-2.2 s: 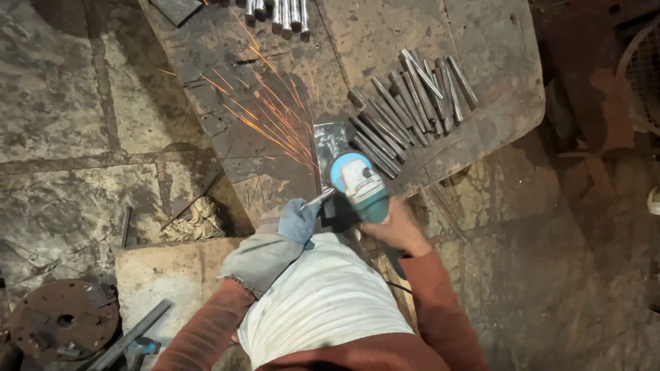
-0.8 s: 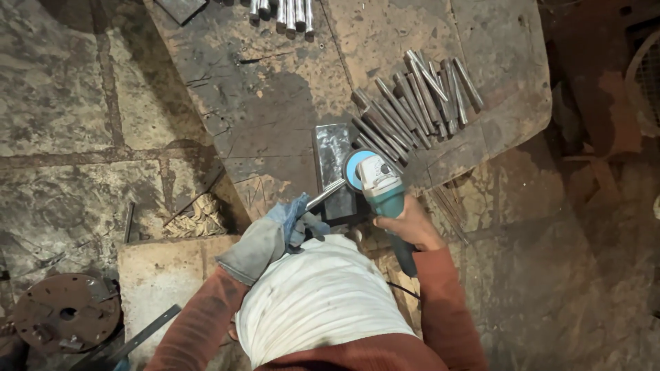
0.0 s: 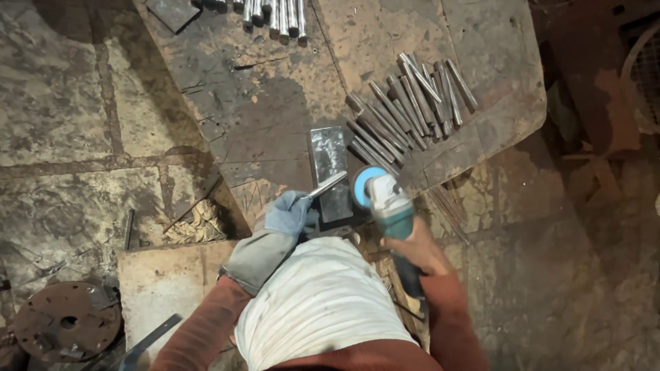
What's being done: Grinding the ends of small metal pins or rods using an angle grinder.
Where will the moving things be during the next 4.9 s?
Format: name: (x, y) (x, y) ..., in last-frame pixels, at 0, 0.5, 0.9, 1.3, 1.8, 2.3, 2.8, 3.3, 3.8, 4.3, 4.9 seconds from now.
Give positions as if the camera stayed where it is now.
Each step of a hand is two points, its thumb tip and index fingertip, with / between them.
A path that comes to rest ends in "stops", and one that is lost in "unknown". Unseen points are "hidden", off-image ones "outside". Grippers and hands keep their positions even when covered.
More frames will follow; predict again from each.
teal angle grinder with blue disc: (393, 210) (367, 225) (365, 226) (367, 231) (371, 224) (364, 221) (363, 222) (369, 222) (366, 220) (368, 221) (363, 216)
short steel rod: (325, 187) (315, 202) (317, 197) (328, 188) (322, 192) (315, 196) (321, 189) (318, 193) (321, 188) (312, 189) (318, 186)
right hand: (383, 241)/(387, 221) (362, 257)/(364, 230) (361, 257)/(365, 227) (362, 261)/(366, 231) (365, 259)/(365, 234) (360, 251)/(360, 230) (361, 255)/(363, 229) (364, 255)/(366, 232) (362, 251)/(363, 231) (364, 256)/(365, 234) (359, 247)/(360, 224)

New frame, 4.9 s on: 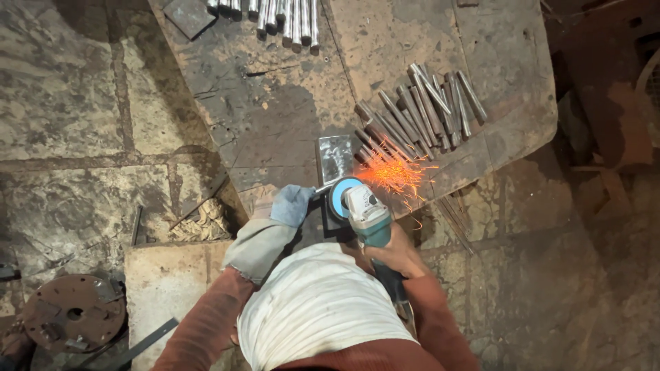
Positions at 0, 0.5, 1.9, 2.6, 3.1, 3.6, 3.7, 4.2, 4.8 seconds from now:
teal angle grinder with blue disc: (369, 218) (370, 219) (386, 229) (382, 227) (385, 219) (392, 194) (391, 190) (385, 182) (366, 188)
short steel rod: hidden hidden hidden (269, 109) (287, 155) (328, 182) (329, 182) (329, 189) (323, 196)
left hand: (309, 190)/(304, 198) (305, 173)/(306, 192) (395, 104)/(394, 101) (286, 107)/(276, 103) (267, 175)/(271, 172) (308, 198)/(313, 194) (309, 199)/(313, 201) (314, 205)/(316, 210) (319, 205)/(322, 216)
right hand: (365, 250)/(367, 227) (367, 250)/(370, 226) (379, 261)/(381, 240) (375, 255)/(378, 232) (376, 251)/(380, 230) (383, 226)/(393, 209) (385, 223)/(395, 205) (382, 215)/(393, 203) (370, 222)/(384, 200)

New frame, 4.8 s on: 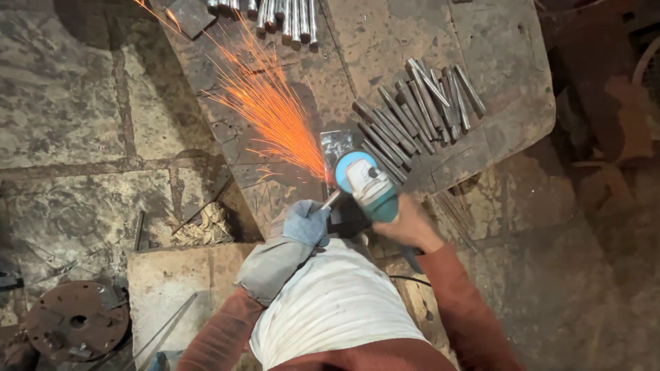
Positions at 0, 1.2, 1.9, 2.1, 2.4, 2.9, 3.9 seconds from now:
teal angle grinder with blue disc: (373, 192) (371, 197) (379, 194) (369, 210) (395, 196) (392, 182) (386, 189)
short steel rod: (332, 200) (330, 203) (329, 184) (326, 177) (337, 185) (339, 193) (339, 198)
left hand: (328, 210)/(331, 220) (329, 209)/(329, 211) (324, 206)/(321, 211) (317, 197)/(315, 197) (317, 206)/(319, 206) (321, 206)/(324, 208) (326, 210)/(331, 211)
right hand: (379, 225)/(391, 203) (373, 231)/(381, 211) (378, 229)/(386, 205) (372, 243)/(380, 219) (389, 229)/(393, 216) (387, 215)/(391, 207) (382, 222)/(392, 204)

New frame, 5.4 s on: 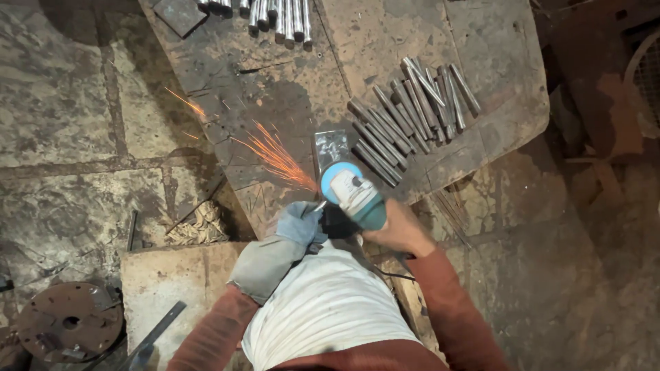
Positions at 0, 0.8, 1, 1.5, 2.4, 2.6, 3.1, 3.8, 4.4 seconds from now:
teal angle grinder with blue disc: (360, 200) (369, 231) (374, 223) (366, 234) (372, 229) (367, 236) (369, 231) (368, 225) (374, 220)
left hand: (318, 212)/(323, 212) (317, 217)/(317, 217) (316, 220)/(317, 220) (315, 222)/(317, 224) (315, 223)/(316, 228) (317, 222)/(318, 227) (318, 221)/(318, 229) (315, 218)/(314, 216) (316, 216)/(318, 222)
right hand: (367, 233)/(376, 207) (367, 264)/(367, 236) (367, 259)/(368, 240) (366, 266)/(365, 240) (367, 265)/(365, 247) (365, 269)/(364, 246) (367, 264)/(367, 238) (364, 259)/(367, 230) (367, 255)/(368, 235)

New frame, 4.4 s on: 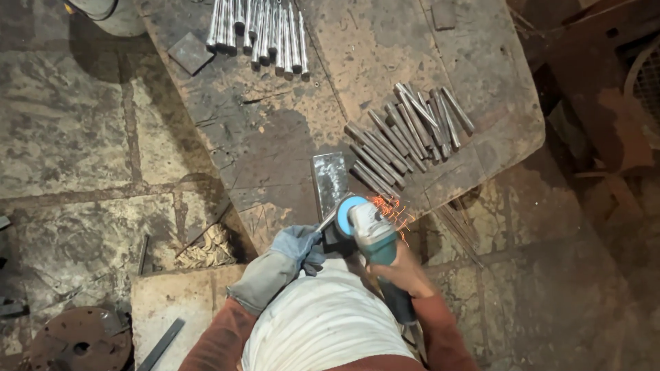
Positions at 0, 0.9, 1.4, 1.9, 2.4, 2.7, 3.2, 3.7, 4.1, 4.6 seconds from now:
teal angle grinder with blue disc: (375, 236) (382, 240) (398, 221) (390, 207) (369, 221) (382, 204) (375, 207) (373, 208) (383, 206) (386, 207)
left hand: (319, 232)/(321, 238) (313, 228)/(316, 233) (313, 220)/(317, 232) (314, 230)/(319, 231) (324, 230)/(326, 234) stops
right hand: (370, 271)/(370, 251) (379, 271)/(381, 251) (390, 254)/(394, 239) (387, 241)/(388, 227) (374, 252)/(377, 233) (379, 236)/(385, 217) (375, 242)/(379, 226) (374, 244)/(380, 225) (381, 240)/(391, 221) (381, 240)/(389, 222)

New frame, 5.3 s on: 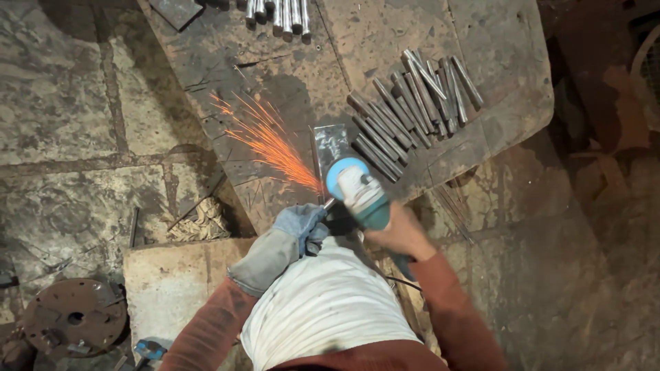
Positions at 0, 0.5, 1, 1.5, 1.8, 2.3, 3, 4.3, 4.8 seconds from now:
teal angle grinder with blue disc: (366, 200) (363, 200) (407, 196) (372, 229) (371, 227) (369, 231) (371, 231) (378, 216) (375, 220)
left hand: (323, 209)/(321, 216) (323, 211)/(321, 217) (316, 215)/(318, 214) (315, 211)/(318, 207) (313, 214)/(316, 213) (317, 221)/(319, 223) (320, 222)/(317, 230) (324, 222)/(328, 235) (322, 221)/(324, 228)
right hand: (368, 234)/(375, 209) (365, 234)/(375, 204) (399, 226)/(405, 212) (369, 262)/(371, 233) (369, 260)/(370, 233) (369, 263)/(370, 234) (370, 264)/(368, 239) (373, 253)/(373, 232) (369, 255)/(370, 232)

